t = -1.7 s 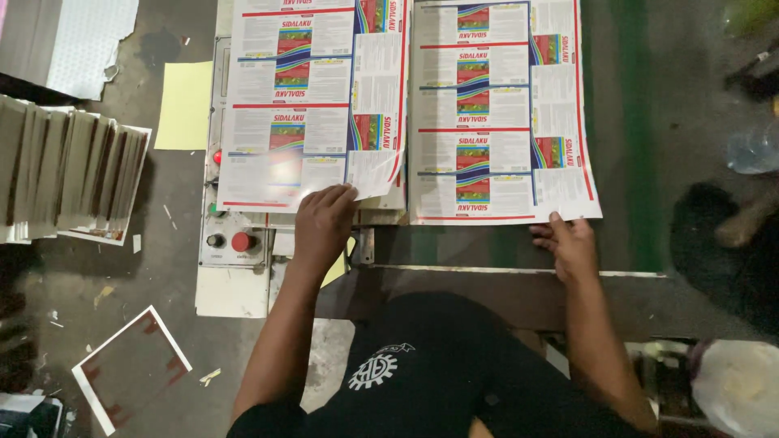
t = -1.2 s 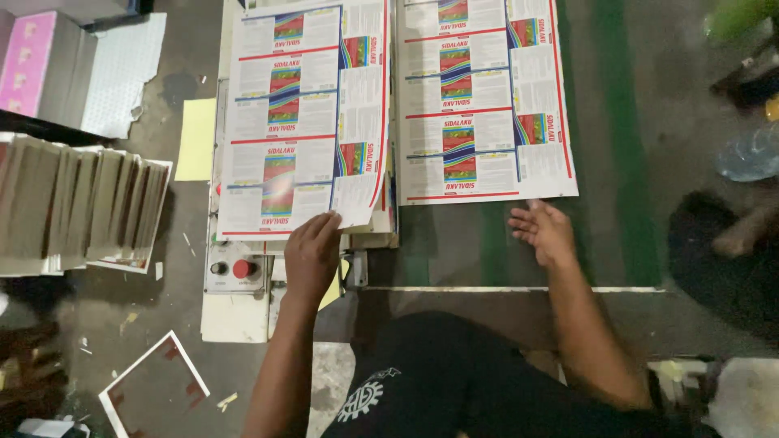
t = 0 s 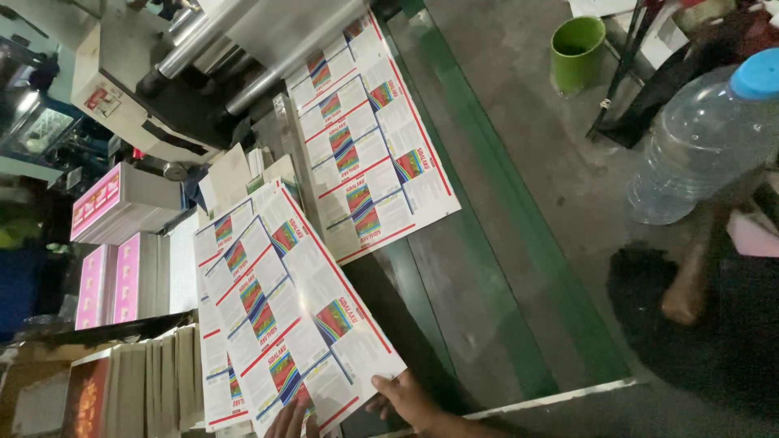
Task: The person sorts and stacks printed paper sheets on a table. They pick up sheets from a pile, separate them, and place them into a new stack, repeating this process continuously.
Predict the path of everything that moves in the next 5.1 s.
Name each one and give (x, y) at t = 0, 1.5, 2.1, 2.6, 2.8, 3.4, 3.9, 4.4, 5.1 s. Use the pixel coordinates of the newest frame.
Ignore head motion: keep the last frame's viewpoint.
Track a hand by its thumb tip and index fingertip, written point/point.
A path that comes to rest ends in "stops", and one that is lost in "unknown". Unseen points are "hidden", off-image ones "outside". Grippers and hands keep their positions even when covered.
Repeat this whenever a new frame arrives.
printed label sheet: (292, 310) (275, 409) (275, 310) outside outside outside outside hidden hidden
printed label sheet: (219, 347) (203, 349) (172, 380) outside outside outside (278, 431) outside outside
printed label sheet: hidden hidden hidden (109, 417) (109, 417) (109, 417) (109, 417) (162, 394) (142, 430)
left hand: (310, 415)/(301, 401) (269, 424)/(269, 412) (262, 431)/(262, 420) outside/(289, 434) outside (283, 420)/(268, 399) (284, 428)/(271, 406) (265, 429)/(262, 420) outside
right hand: (374, 380)/(370, 373) (518, 407)/(521, 393) (469, 299)/(472, 292) (380, 405)/(380, 385) (380, 406)/(379, 398) (499, 417)/(503, 399) (547, 436)/(554, 418) (503, 387)/(511, 371) (417, 413)/(420, 388)

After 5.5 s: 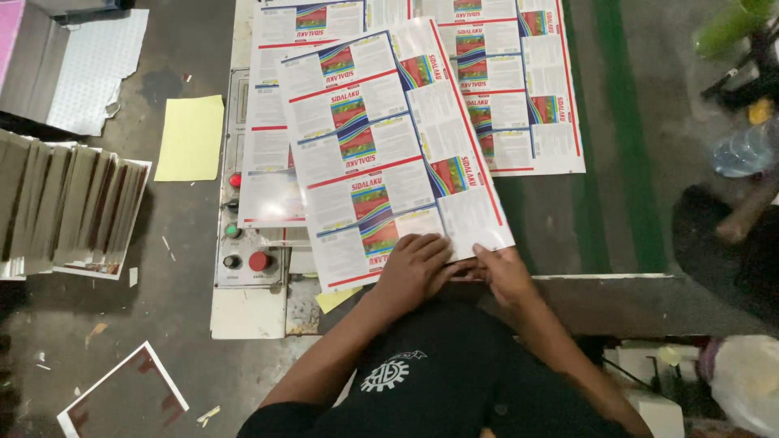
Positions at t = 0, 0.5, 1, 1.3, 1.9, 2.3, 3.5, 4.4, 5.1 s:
printed label sheet: (392, 152) (480, 157) (533, 187) (529, 180) (523, 158) (514, 58) stops
printed label sheet: (270, 122) (270, 122) (270, 122) (353, 112) (358, 118) (369, 127) (464, 177) (549, 182) (558, 156)
left hand: (451, 268)/(448, 249) (376, 224)/(373, 199) (372, 226)/(370, 200) (372, 210)/(371, 200) (377, 224)/(377, 211) (383, 227)/(388, 213) (214, 260)/(205, 263) (233, 258)/(214, 262) (394, 231)/(376, 199)
right hand: (477, 248)/(467, 246) (568, 259)/(564, 252) (602, 293)/(599, 286) (594, 294)/(590, 289) (574, 261)/(570, 256) (560, 260)/(559, 249) (574, 273)/(572, 262) (584, 295)/(579, 290) (576, 265)/(573, 258)

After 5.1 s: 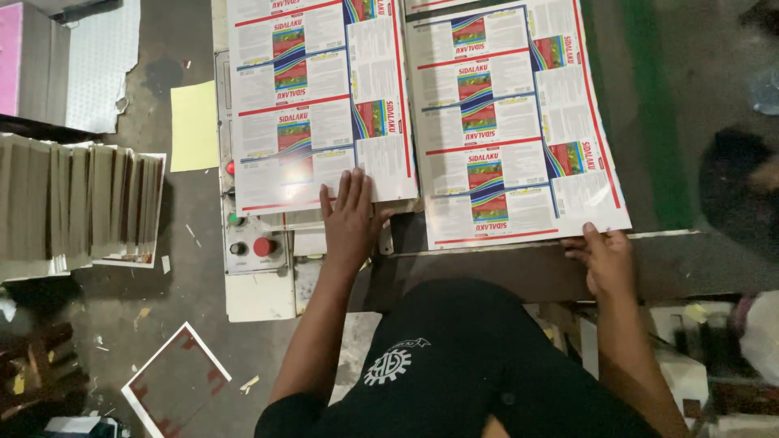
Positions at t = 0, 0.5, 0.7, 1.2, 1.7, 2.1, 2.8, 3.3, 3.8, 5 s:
printed label sheet: (511, 124) (508, 80) (503, 38) (503, 38) (503, 38) (503, 38) (503, 38) hidden hidden hidden
printed label sheet: (319, 88) (316, 89) (313, 90) (367, 131) (425, 131) (514, 131) (510, 132) (483, 23) stops
printed label sheet: hidden hidden hidden (250, 115) (250, 115) (250, 115) (316, 97) (312, 97) (370, 145) (526, 153)
left hand: (388, 210)/(365, 179) (365, 193)/(362, 184) (361, 190)/(359, 181) (451, 242)/(448, 226) (387, 200)/(382, 188) (386, 215)/(359, 179) (366, 197)/(364, 188) (362, 197)/(359, 186) (462, 238)/(457, 224) (367, 210)/(355, 187)
right hand: (588, 225)/(586, 217) (574, 183)/(570, 177) (555, 200)/(555, 188) (461, 224)/(453, 218) (549, 213)/(542, 207) (611, 234)/(611, 225) (597, 232)/(595, 226) (578, 215)/(583, 202) (480, 232)/(473, 227) (616, 256)/(614, 246)

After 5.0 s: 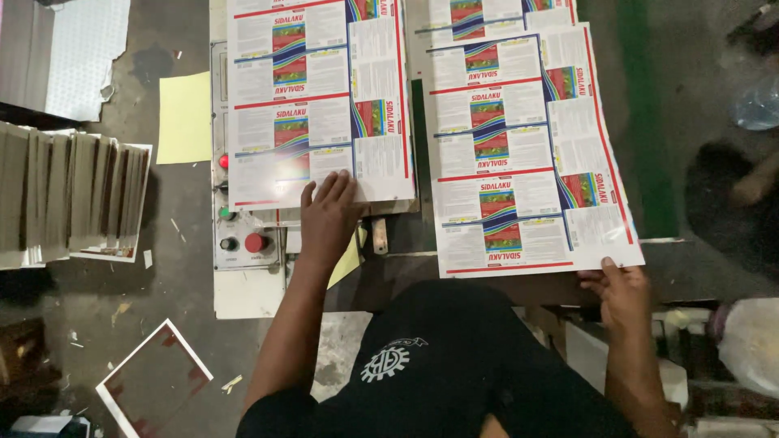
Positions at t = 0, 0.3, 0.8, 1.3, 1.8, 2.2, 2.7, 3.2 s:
printed label sheet: (528, 152) (521, 159) (509, 135) (451, 81) stops
printed label sheet: (319, 85) (320, 87) (317, 89) (321, 98) (381, 128) (446, 127) (521, 141) (524, 160)
printed label sheet: hidden hidden hidden hidden (220, 111) (220, 111) (220, 111) (313, 91)
left hand: (363, 206)/(352, 182) (350, 192)/(350, 182) (352, 191)/(350, 184) (385, 215)/(382, 203) (456, 246)/(449, 234) (374, 204)/(369, 187) (370, 212)/(353, 179) (356, 191)/(354, 183)
right hand: (605, 260)/(604, 250) (595, 264)/(591, 257) (582, 232)/(579, 225) (547, 229)/(546, 216) (498, 221)/(489, 219) (565, 226)/(561, 218) (605, 254)/(604, 243) (602, 269)/(598, 262)

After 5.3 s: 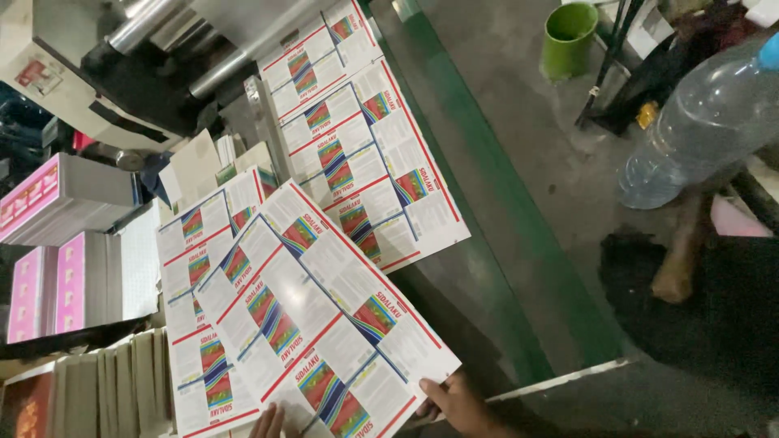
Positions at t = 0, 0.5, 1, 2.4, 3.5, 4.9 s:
printed label sheet: (319, 326) (346, 299) (350, 314) (325, 262) (247, 260) hidden
printed label sheet: (201, 322) (201, 322) (201, 322) outside outside outside
printed label sheet: hidden hidden hidden hidden (152, 377) (175, 380)
right hand: (423, 383)/(417, 384) (446, 363)/(442, 364) (458, 363)/(452, 370) (444, 287)/(446, 278) (442, 394)/(441, 381) (473, 385)/(484, 358)

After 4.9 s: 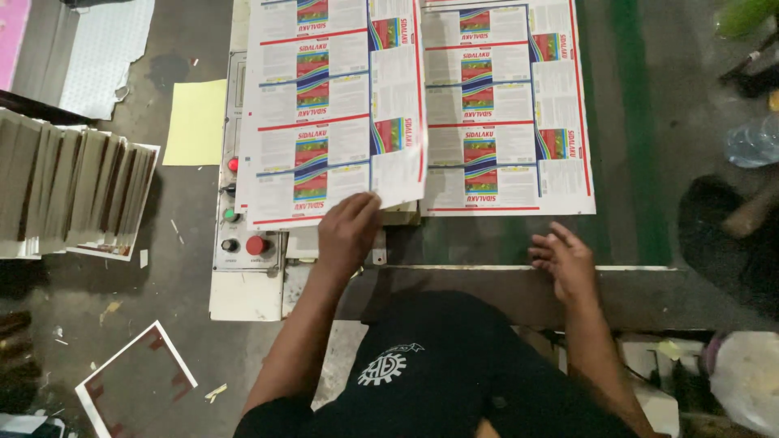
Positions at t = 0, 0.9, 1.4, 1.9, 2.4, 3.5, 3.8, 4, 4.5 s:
printed label sheet: (338, 103) (457, 151) (524, 158) (526, 173) (517, 144) (468, 37) (468, 37) (468, 37) hidden
printed label sheet: hidden (319, 96) (319, 96) (337, 104) (347, 108) (417, 143) (487, 145) (501, 154) (520, 169)
left hand: (376, 211)/(375, 198) (368, 207)/(365, 191) (372, 217)/(359, 189) (369, 202)/(366, 192) (378, 217)/(376, 204) (318, 217)/(305, 209) (227, 237)/(214, 240) (240, 239)/(218, 244) (239, 235)/(229, 236)
right hand: (553, 236)/(557, 225) (564, 243)/(559, 236) (605, 273)/(604, 264) (603, 283)/(602, 274) (584, 249)/(584, 241) (536, 239)/(535, 224) (583, 258)/(582, 251) (595, 276)/(594, 263) (599, 283)/(597, 275)

